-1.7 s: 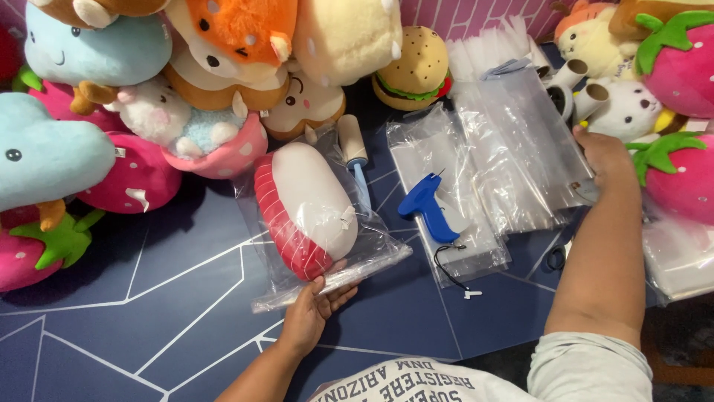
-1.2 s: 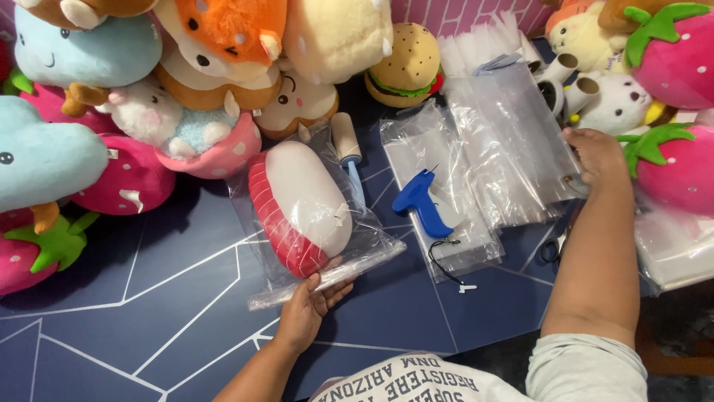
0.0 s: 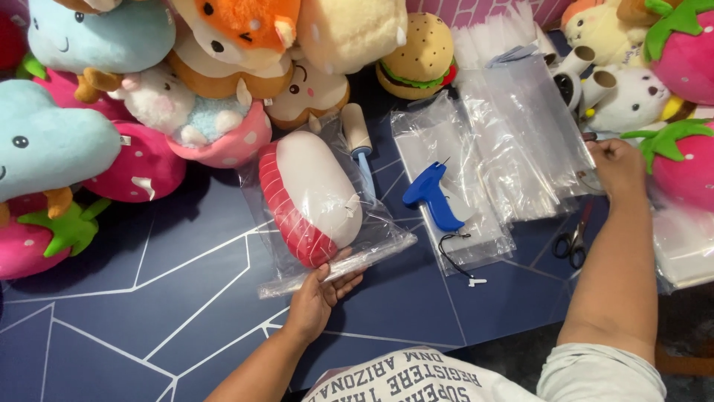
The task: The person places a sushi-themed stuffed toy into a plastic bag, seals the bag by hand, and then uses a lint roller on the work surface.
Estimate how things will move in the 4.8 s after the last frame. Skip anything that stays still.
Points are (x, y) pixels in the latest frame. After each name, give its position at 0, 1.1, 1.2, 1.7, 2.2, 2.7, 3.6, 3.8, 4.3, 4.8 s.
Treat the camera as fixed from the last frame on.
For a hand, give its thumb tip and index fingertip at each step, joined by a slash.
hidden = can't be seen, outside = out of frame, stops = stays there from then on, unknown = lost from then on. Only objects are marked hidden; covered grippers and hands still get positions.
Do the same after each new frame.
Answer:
right hand: (587, 143)/(590, 154) (358, 245)/(342, 244) (356, 249)/(337, 245) (342, 268)/(312, 257) (347, 260)/(311, 253) (353, 259)/(309, 243) (356, 240)/(326, 207) (375, 230)/(322, 215) (344, 256)/(315, 226) (350, 251)/(318, 216)

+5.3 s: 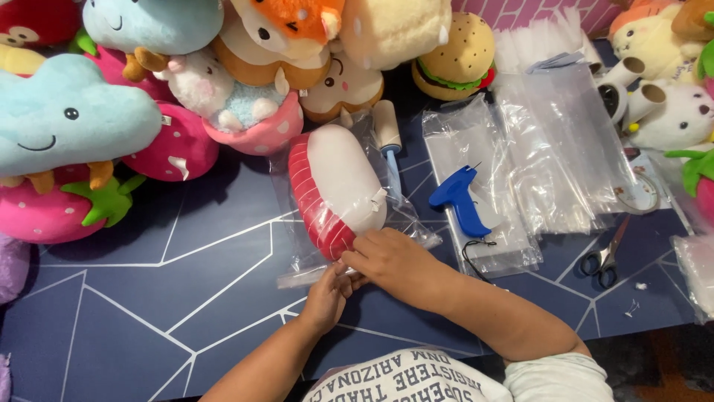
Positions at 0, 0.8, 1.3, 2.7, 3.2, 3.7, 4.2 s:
sushi plush in clear plastic bag: (337, 194) (316, 216) (299, 238) (289, 264) (45, 349) outside outside
left hand: (343, 260)/(363, 263) (306, 257)/(253, 221) (242, 272)/(237, 248) (252, 305)/(249, 271) outside/(50, 397) (9, 396)/outside outside
right hand: (363, 261)/(356, 262) (407, 218)/(399, 218) (392, 195)/(388, 196) (378, 254)/(363, 202) (368, 265)/(345, 220) stops

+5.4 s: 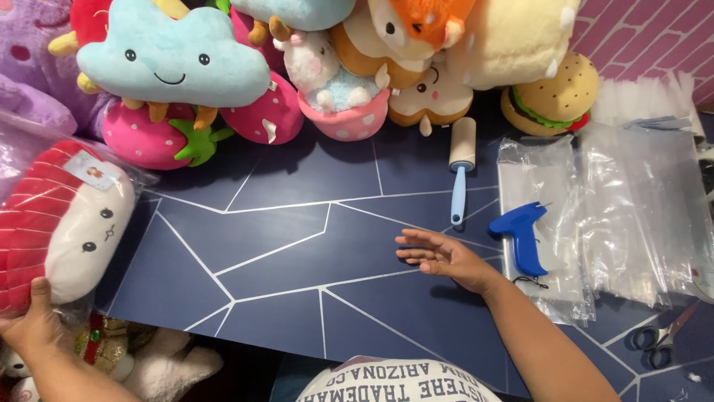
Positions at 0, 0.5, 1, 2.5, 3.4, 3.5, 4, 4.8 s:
sushi plush in clear plastic bag: (61, 227) (72, 226) (96, 230) stops
left hand: (44, 273)/(1, 277) outside (75, 250)/(56, 262) (112, 245)/(62, 251) (304, 254)/(293, 211) (343, 262)/(342, 226) (393, 226)/(393, 199) (390, 228)/(390, 202)
right hand: (419, 268)/(403, 232) (419, 270)/(403, 233) (420, 266)/(403, 232) (418, 266)/(400, 233) (413, 265)/(399, 238) (412, 267)/(402, 237) (413, 268)/(403, 247) (620, 233)/(646, 217)

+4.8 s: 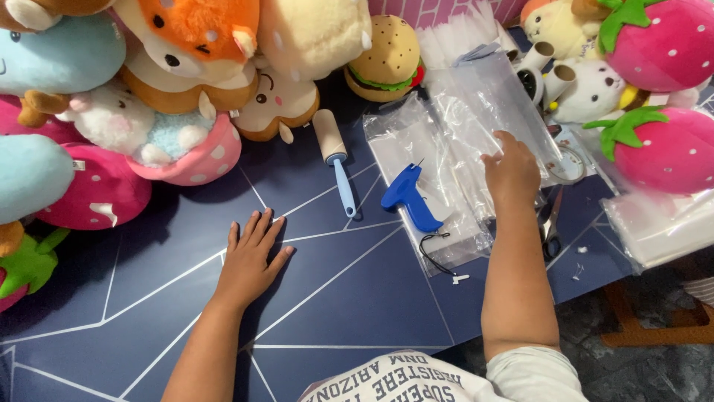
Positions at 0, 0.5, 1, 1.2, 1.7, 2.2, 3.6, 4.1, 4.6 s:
lint roller with light blue handle: (336, 160) (336, 160) (336, 160) (336, 160) (336, 160) (338, 158) (334, 183) stops
left hand: (292, 247)/(283, 221) (292, 249)/(284, 218) (292, 247)/(284, 220) (293, 248)/(285, 221) (292, 248)/(284, 220) (282, 254)/(276, 225) (314, 248)/(304, 211) (166, 317)/(116, 310) (139, 242)/(88, 239)
right hand: (485, 158)/(497, 137) (552, 122)/(564, 98) (467, 138)/(485, 113) (469, 139)/(486, 113) (433, 148)/(442, 118) (348, 193)/(343, 163) (342, 212)/(338, 183) (341, 215)/(336, 187) (342, 216)/(338, 190)

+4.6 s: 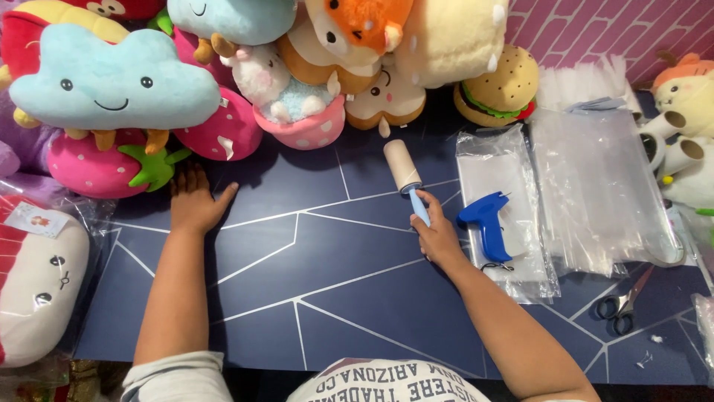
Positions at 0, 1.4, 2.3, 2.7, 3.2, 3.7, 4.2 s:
lint roller with light blue handle: (411, 188) (451, 183) (470, 175) (525, 186) (506, 186) stops
left hand: (236, 183)/(199, 167) (377, 260)/(367, 220) (347, 214)/(334, 186) (335, 218)/(326, 190) (335, 215)/(326, 189) (328, 206)/(322, 187) (162, 120)/(166, 129)
right hand: (413, 219)/(416, 194) (450, 218)/(446, 195) (474, 211)/(466, 190) (518, 218)/(516, 202) (417, 226)/(413, 205) stops

